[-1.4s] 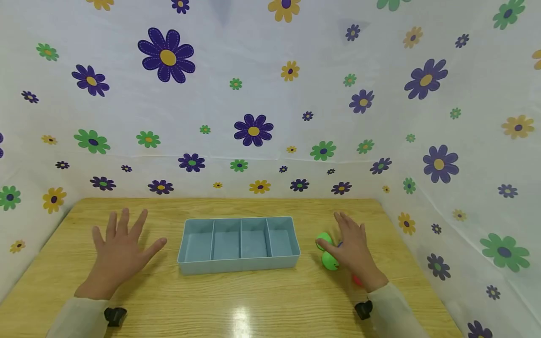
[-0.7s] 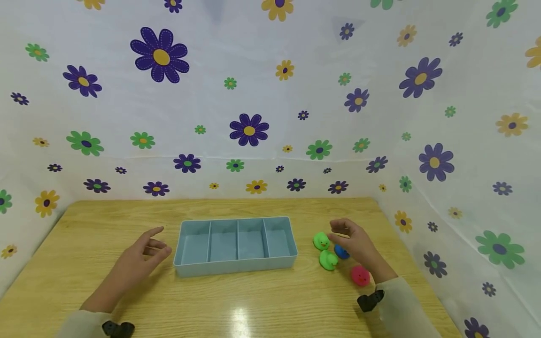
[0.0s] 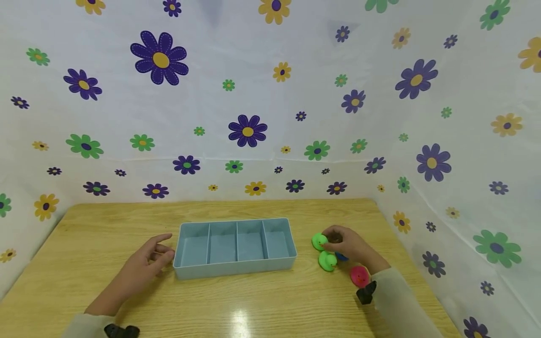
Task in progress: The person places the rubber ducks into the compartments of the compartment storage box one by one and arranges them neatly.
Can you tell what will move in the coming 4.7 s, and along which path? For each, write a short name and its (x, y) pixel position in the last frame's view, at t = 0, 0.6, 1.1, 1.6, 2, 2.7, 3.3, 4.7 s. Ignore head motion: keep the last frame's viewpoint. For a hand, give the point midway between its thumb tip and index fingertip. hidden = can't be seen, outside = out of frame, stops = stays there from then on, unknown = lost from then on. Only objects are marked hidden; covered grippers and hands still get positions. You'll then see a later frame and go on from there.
green rubber duck: (320, 242) (318, 234) (321, 225) (306, 225) (286, 227) (261, 231) (224, 226) (191, 247)
right hand: (321, 239) (319, 230) (324, 223) (310, 222) (290, 225) (265, 227) (230, 223) (193, 246)

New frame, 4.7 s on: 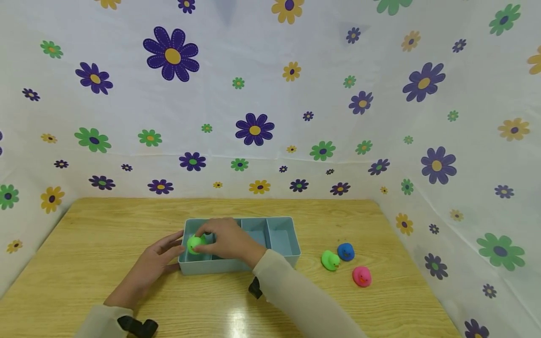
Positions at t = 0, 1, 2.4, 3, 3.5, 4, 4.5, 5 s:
right hand: (198, 243) (198, 244) (314, 221) (345, 236) (349, 243) (347, 247) stops

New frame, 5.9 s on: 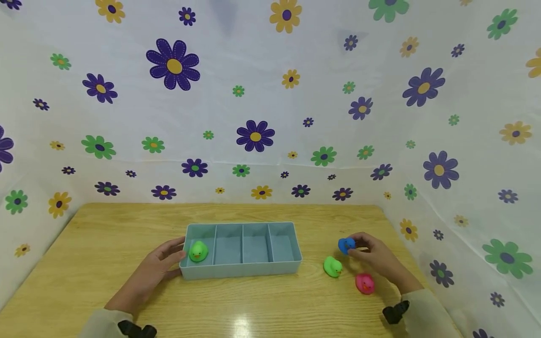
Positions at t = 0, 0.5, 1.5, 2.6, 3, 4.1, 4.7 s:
blue rubber duck: (347, 246) (331, 234) (277, 232) (236, 235) (231, 238) (226, 251) (226, 251)
right hand: (346, 243) (330, 233) (279, 230) (241, 233) (234, 236) (230, 248) (238, 237)

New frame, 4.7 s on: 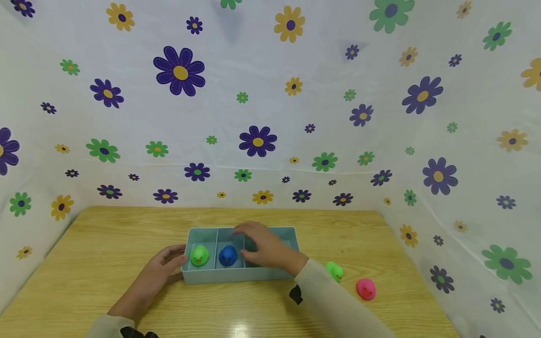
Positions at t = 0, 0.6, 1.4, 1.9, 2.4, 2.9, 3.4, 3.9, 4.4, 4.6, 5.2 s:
green rubber duck: (334, 271) (334, 271) (334, 272) (332, 270) (322, 270) (321, 266) (321, 260) (322, 256) (323, 249) (323, 246) (320, 241)
right hand: (239, 241) (293, 236) (332, 262) (330, 269) (327, 266) (323, 263) (317, 258) (319, 254) (322, 246) (323, 245) (320, 242)

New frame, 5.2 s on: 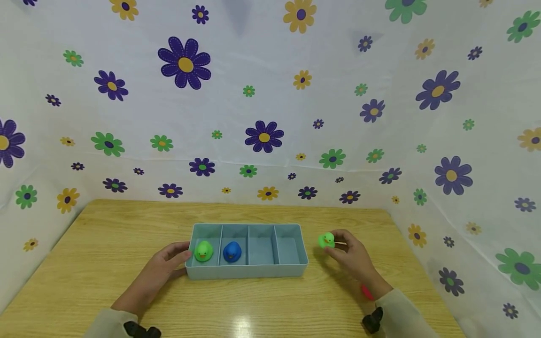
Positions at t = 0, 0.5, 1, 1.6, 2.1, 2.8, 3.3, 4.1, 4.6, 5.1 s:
green rubber duck: (326, 240) (318, 236) (292, 230) (269, 235) (262, 244) (256, 254) (257, 254) (258, 250) stops
right hand: (326, 240) (317, 236) (292, 229) (269, 236) (263, 243) (263, 249) (264, 248) (262, 247) (262, 244) (301, 238)

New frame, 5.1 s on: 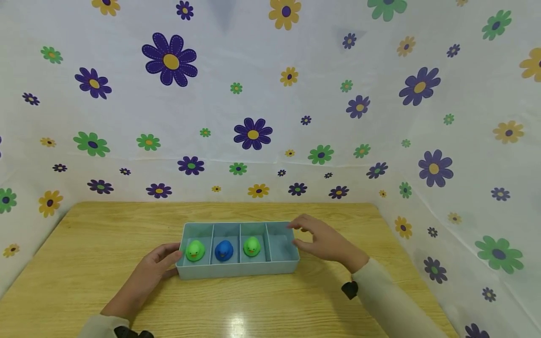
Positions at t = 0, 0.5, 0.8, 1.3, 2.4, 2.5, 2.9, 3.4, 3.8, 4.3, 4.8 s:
pink rubber duck: (360, 280) (360, 280) (360, 280) (358, 280) (331, 248) (328, 245) (312, 235) (293, 234) (279, 238) (278, 243) (279, 244)
right hand: (291, 234) (357, 250) (359, 268) (355, 272) (332, 243) (328, 240) (314, 233) (294, 233) (282, 237) (279, 242) (281, 242)

